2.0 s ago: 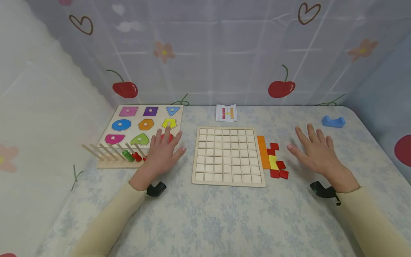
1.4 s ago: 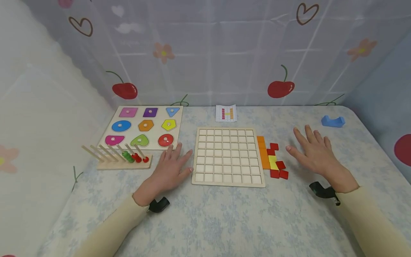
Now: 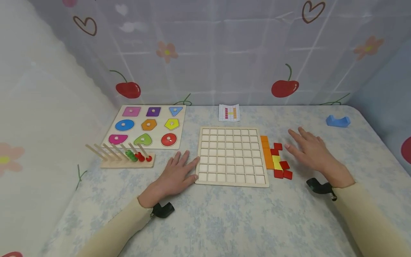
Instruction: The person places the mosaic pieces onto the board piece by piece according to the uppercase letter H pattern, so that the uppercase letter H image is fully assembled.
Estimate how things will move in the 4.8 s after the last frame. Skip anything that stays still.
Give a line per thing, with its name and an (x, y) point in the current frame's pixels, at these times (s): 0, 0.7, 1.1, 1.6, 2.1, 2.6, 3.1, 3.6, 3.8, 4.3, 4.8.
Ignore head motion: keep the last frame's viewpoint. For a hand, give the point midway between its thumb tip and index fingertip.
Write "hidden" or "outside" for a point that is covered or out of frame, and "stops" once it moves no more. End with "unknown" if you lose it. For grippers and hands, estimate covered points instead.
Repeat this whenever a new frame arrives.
red square mosaic tile: (278, 146) (278, 146) (278, 146) (279, 146) (280, 145) (279, 145) (265, 143) (246, 141) (241, 140) (232, 140) (227, 138)
right hand: (290, 140) (280, 145) (279, 147) (279, 148) (281, 147) (281, 147) (266, 145) (248, 144) (242, 143) (234, 142) (228, 140)

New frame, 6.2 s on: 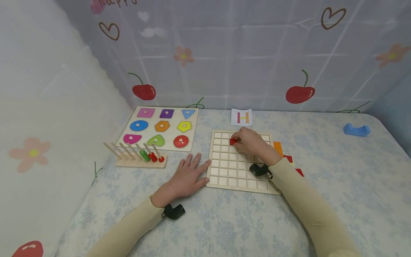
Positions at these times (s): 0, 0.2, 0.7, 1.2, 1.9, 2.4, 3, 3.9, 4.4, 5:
red square mosaic tile: (298, 173) (298, 173) (298, 173) (298, 173) (298, 173) (298, 173) (298, 173) (298, 172) (299, 171) (279, 157)
right hand: (235, 142) (235, 142) (235, 142) (259, 147) (299, 169) (302, 173) (300, 173) (298, 174) (299, 174) (279, 161)

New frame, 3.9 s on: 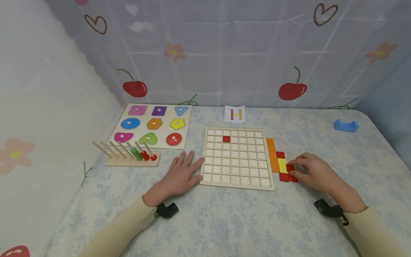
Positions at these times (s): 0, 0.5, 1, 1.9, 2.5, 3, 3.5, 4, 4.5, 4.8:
red square mosaic tile: (290, 168) (291, 167) (271, 154) (230, 145) (227, 145) stops
right hand: (290, 170) (291, 170) (272, 158) (231, 147) (228, 147) (228, 147) (229, 147) (234, 143) (251, 140) (257, 140)

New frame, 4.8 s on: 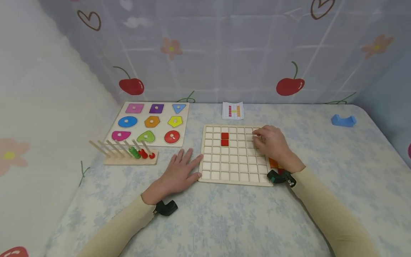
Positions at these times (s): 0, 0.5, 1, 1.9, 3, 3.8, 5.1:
red square mosaic tile: (291, 173) (291, 173) (291, 173) (291, 173) (292, 173) (269, 155) (227, 147)
right hand: (255, 136) (266, 138) (284, 150) (293, 173) (293, 176) (270, 158) (227, 149)

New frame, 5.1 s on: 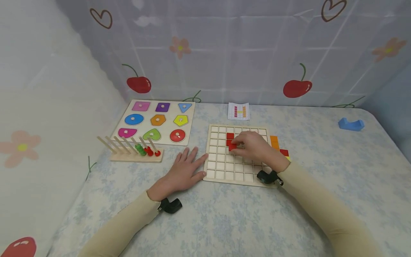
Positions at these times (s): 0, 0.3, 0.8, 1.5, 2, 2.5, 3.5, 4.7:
right hand: (233, 150) (231, 151) (231, 151) (247, 150) (280, 154) (287, 155) (284, 152) (284, 153)

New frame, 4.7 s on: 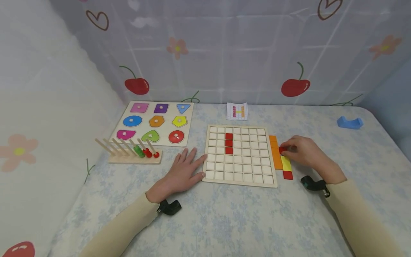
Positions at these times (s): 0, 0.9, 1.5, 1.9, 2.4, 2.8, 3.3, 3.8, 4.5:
red square mosaic tile: (283, 149) (284, 148) (282, 146) (255, 145) (233, 149) (230, 153) (230, 155) (229, 157) (229, 158)
right hand: (283, 152) (284, 151) (281, 149) (256, 148) (234, 152) (231, 155) (231, 157) (230, 158) (242, 152)

